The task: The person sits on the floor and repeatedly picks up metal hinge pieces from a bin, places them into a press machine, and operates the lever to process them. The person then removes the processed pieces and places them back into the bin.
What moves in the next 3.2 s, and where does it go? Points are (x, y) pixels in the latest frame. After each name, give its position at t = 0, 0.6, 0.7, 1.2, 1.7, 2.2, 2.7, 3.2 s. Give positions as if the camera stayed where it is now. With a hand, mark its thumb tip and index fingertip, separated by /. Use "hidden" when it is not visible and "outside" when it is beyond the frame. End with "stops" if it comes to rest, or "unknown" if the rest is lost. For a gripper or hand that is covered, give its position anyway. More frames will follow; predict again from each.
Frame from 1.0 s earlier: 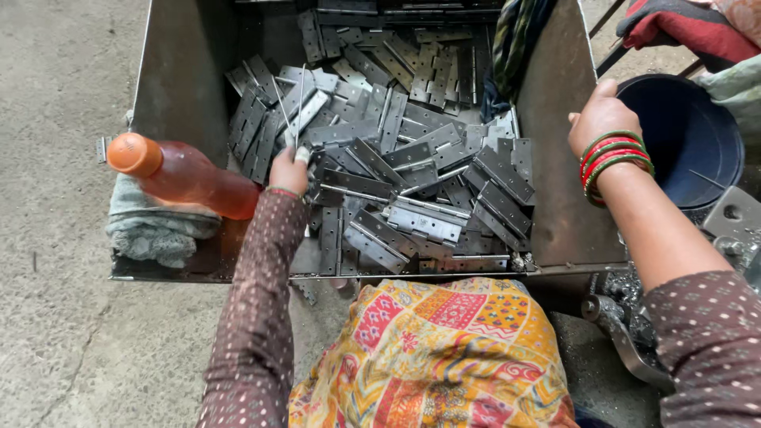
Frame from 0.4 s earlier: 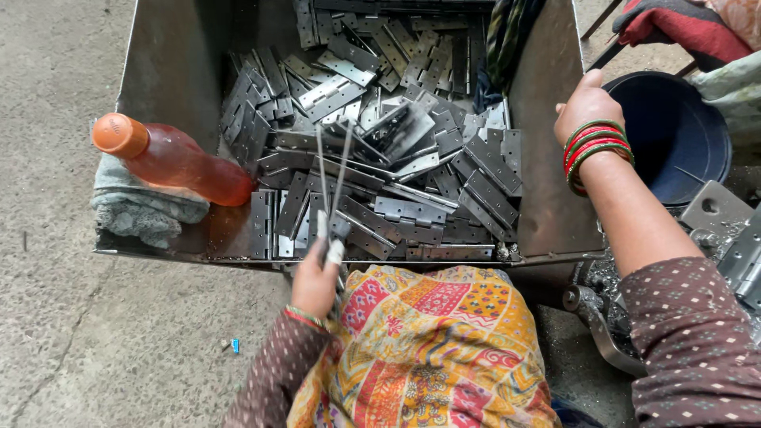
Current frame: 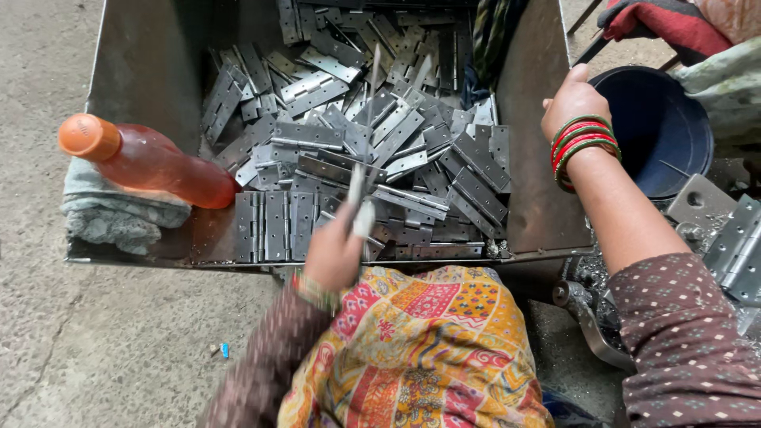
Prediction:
metal tongs: (375, 137) (416, 3) (414, 12) (405, 134) (379, 56) (338, 140) (396, 140) (573, 2)
left hand: (367, 220)/(365, 208) (415, 36)/(410, 41) (409, 41)/(408, 51) (374, 193)/(379, 171) (365, 99)/(367, 91) (329, 200)/(325, 182) (382, 243)/(378, 211) (576, 66)/(585, 52)
right hand: (548, 103)/(579, 89) (543, 116)/(572, 104) (543, 115)/(572, 103) (543, 108)/(572, 94) (545, 107)/(571, 94) (542, 108)/(570, 92) (544, 108)/(574, 91) (552, 104)/(577, 97)

